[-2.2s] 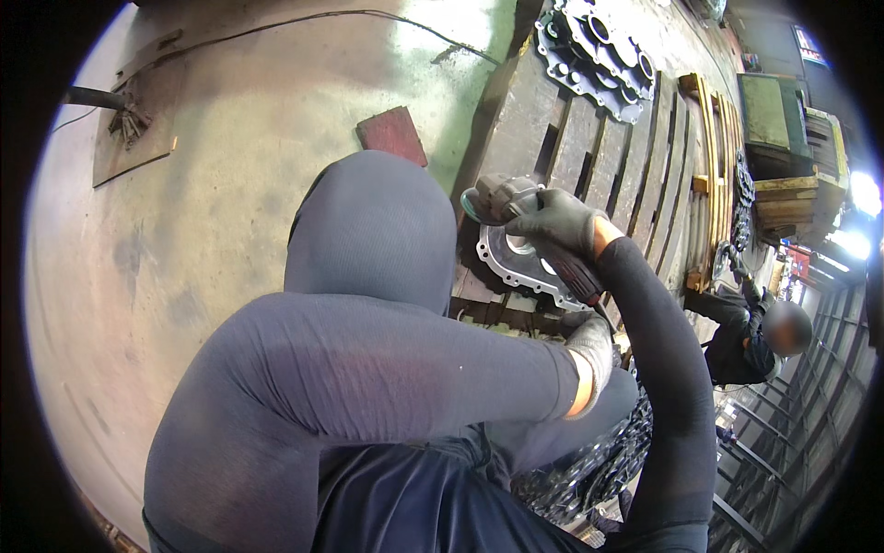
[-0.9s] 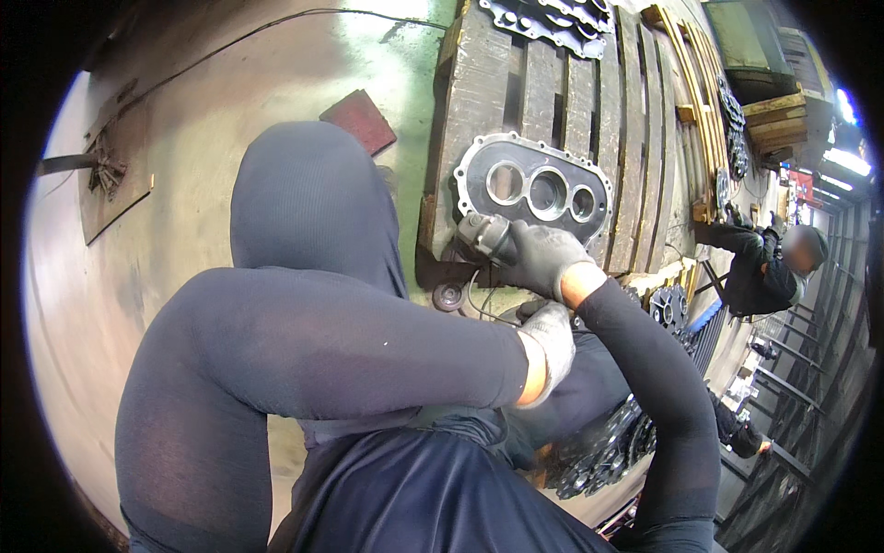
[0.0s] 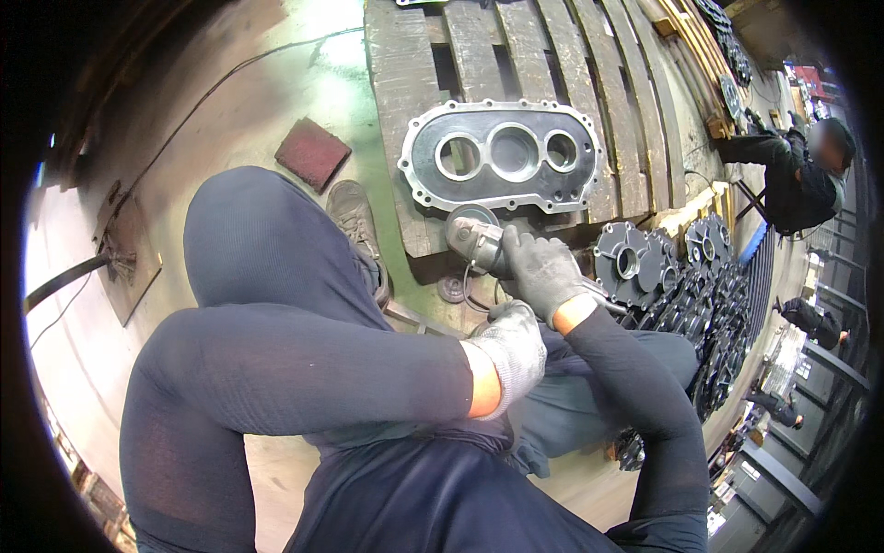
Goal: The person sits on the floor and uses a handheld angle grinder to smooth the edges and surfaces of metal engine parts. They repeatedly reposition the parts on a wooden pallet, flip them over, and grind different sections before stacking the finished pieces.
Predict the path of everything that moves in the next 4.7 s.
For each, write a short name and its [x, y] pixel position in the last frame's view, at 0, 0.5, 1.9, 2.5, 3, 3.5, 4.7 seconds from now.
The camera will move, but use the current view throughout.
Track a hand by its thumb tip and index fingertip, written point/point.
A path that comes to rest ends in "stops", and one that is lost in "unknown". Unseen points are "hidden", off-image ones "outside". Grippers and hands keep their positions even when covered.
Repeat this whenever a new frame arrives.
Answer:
angle grinder: [518, 259] [561, 255] [582, 261] [602, 260] [619, 253] [609, 265] [610, 254]
left hand: [504, 370]/[502, 360] [516, 361]/[509, 353] [522, 335]/[514, 329] [524, 336]/[518, 324] [525, 329]/[521, 317] [526, 322]/[522, 313] [530, 320]/[522, 309]
right hand: [511, 276]/[515, 236] [550, 267]/[559, 226] [564, 274]/[582, 231] [588, 272]/[603, 236] [603, 264]/[625, 233] [604, 238]/[598, 237] [610, 223]/[599, 224]

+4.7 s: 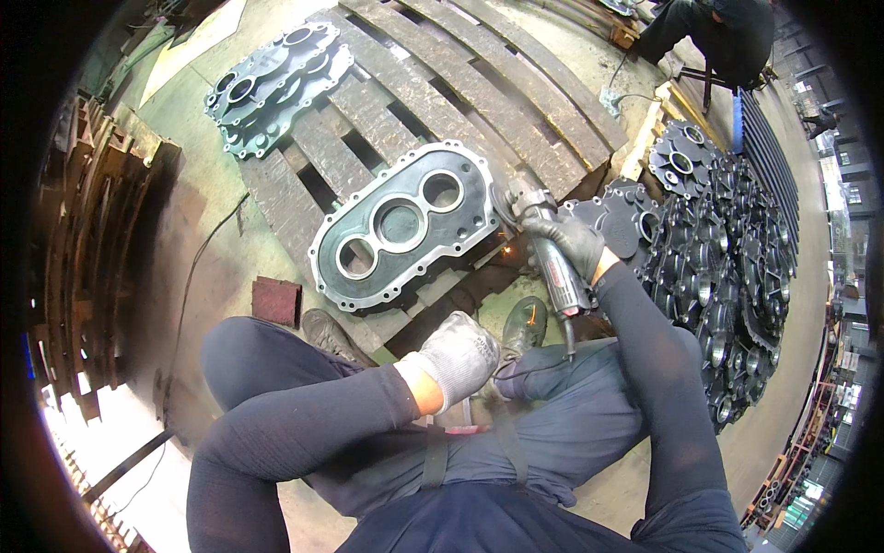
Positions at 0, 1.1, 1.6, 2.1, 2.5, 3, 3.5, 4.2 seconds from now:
angle grinder: [550, 253] [677, 202] [661, 187] [636, 173] [596, 160] [579, 156] [567, 156] [559, 154]
dark metal gearbox cover: [399, 224] [398, 219] [390, 219] [379, 164] [361, 150] [360, 141] [364, 148] [371, 147]
left hand: [482, 366]/[470, 359] [432, 266]/[416, 232] [412, 248]/[405, 213] [361, 182]/[374, 166] [339, 133]/[340, 115] [356, 132]/[339, 99] [346, 135]/[334, 134] [358, 149]/[345, 142]
right hand: [525, 226]/[527, 229] [719, 160]/[673, 155] [705, 142]/[662, 136] [675, 114]/[628, 118] [626, 93]/[586, 107] [606, 92]/[568, 105] [586, 100]/[550, 118] [586, 100]/[557, 110]

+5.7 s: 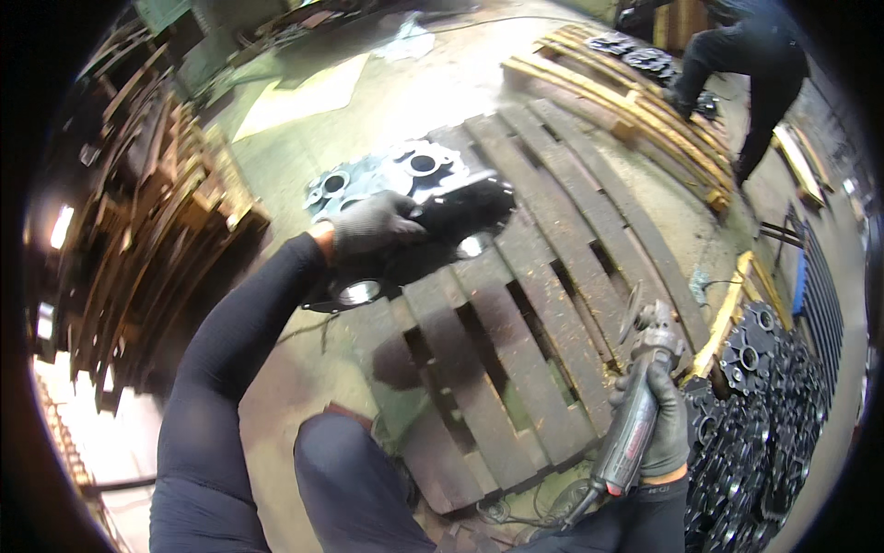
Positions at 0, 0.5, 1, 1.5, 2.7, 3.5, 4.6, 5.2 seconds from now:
angle grinder: [638, 404] [635, 426] [627, 414] [615, 426] [629, 452] [674, 468] [729, 505] [724, 489]
dark metal gearbox cover: [418, 242] [387, 199] [406, 222] [419, 229] [415, 224] [421, 227] stops
left hand: [421, 235]/[416, 230] [383, 167]/[376, 170] [426, 255]/[413, 207] [407, 253]/[421, 214] [435, 269]/[434, 231] [490, 325]/[483, 313] [628, 433]/[630, 414] [632, 460]/[639, 450]
right hand: [659, 366]/[636, 369] [653, 398]/[640, 395] [643, 386]/[629, 387] [632, 393]/[615, 394] [646, 423]/[626, 423] [714, 435]/[681, 422] [768, 486]/[762, 463] [760, 467]/[758, 448]

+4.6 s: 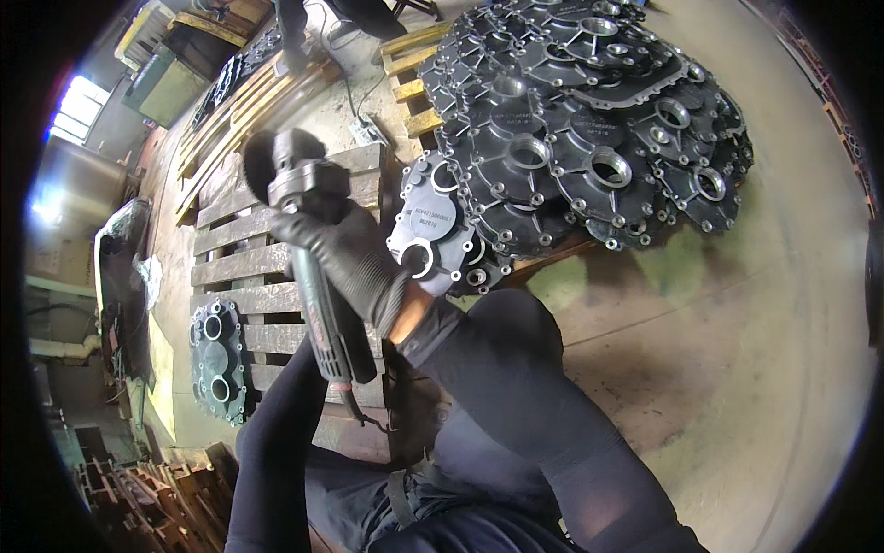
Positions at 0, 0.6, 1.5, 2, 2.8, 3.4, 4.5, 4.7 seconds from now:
angle grinder: [318, 263] [318, 258] [304, 274] [298, 275] [274, 282] [279, 358] [296, 336] [304, 328]
dark metal gearbox cover: [431, 218] [434, 202] [419, 217] [386, 250] [281, 332] [332, 393] [317, 412] [321, 404]
left hand: [384, 281]/[378, 268] [440, 276]/[435, 264] [418, 273]/[402, 256] [385, 308]/[374, 294] [330, 363]/[332, 345] [345, 412]/[343, 395] [369, 392]/[341, 363] [379, 377]/[364, 345]
right hand: [272, 221]/[279, 214] [272, 225]/[274, 215] [251, 245]/[255, 237] [245, 238]/[255, 236] [235, 234]/[249, 244] [231, 334]/[250, 332] [243, 314]/[273, 305] [253, 301]/[281, 296]

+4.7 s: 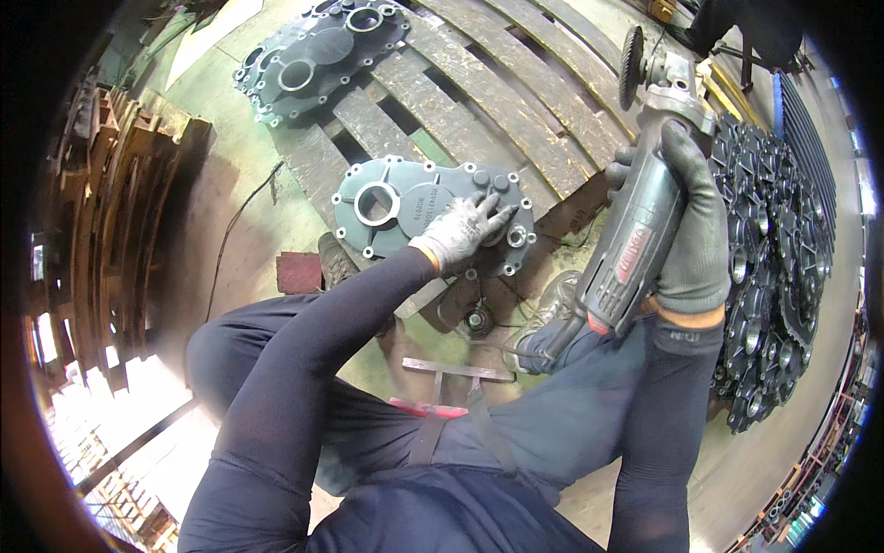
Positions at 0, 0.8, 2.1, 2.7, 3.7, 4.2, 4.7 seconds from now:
angle grinder: [646, 200] [644, 189] [599, 221] [596, 209] [577, 191] [596, 198] [587, 197]
dark metal gearbox cover: [431, 212] [424, 188] [439, 198] stops
left hand: [480, 241]/[509, 207] [379, 167]/[367, 154] [625, 301]/[577, 266] [406, 162]/[417, 130] [427, 206]/[418, 157] [427, 205]/[418, 160] [426, 211]/[417, 166]
right hand: [674, 133]/[640, 141] [661, 124]/[630, 136] [604, 174]/[576, 190] [566, 205]/[579, 190] [559, 203]/[570, 172] [590, 214]/[595, 187] [564, 198]/[575, 183]

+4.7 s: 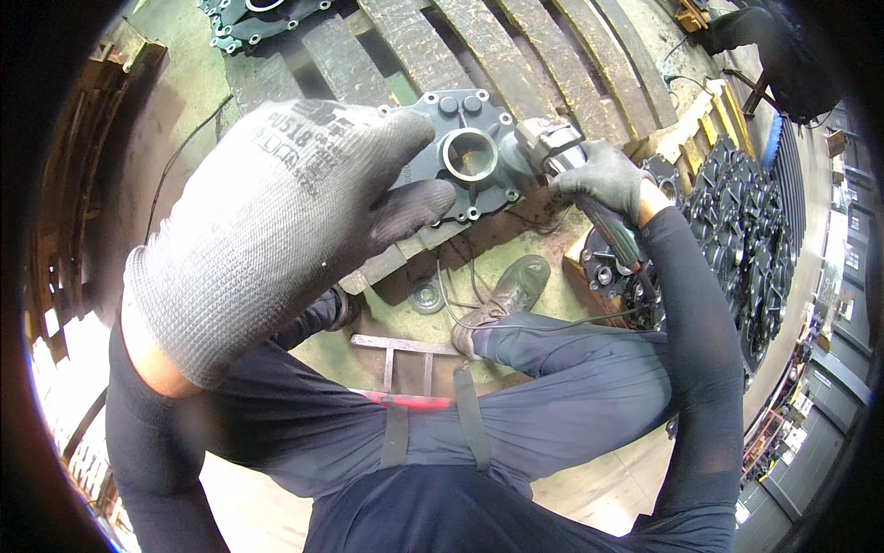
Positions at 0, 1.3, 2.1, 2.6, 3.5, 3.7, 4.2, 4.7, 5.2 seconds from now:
angle grinder: [583, 191] [567, 227] [588, 219] [593, 208] [574, 220] [558, 203] [547, 181] [557, 198] [540, 184]
left hand: [421, 202]/[417, 132] [474, 173]/[478, 109] [482, 174]/[475, 109] [464, 152]/[452, 92] [421, 116]/[392, 74] [419, 124]/[393, 79] [310, 175]/[336, 146] [398, 118]/[371, 82] [421, 124]/[391, 83]
right hand: [559, 187]/[571, 171] [547, 184]/[542, 196] [578, 240]/[590, 199] [584, 225]/[594, 184] [545, 223]/[561, 196] [526, 200]/[540, 177] [497, 185]/[518, 147] [559, 221]/[560, 180] [492, 181]/[518, 146]

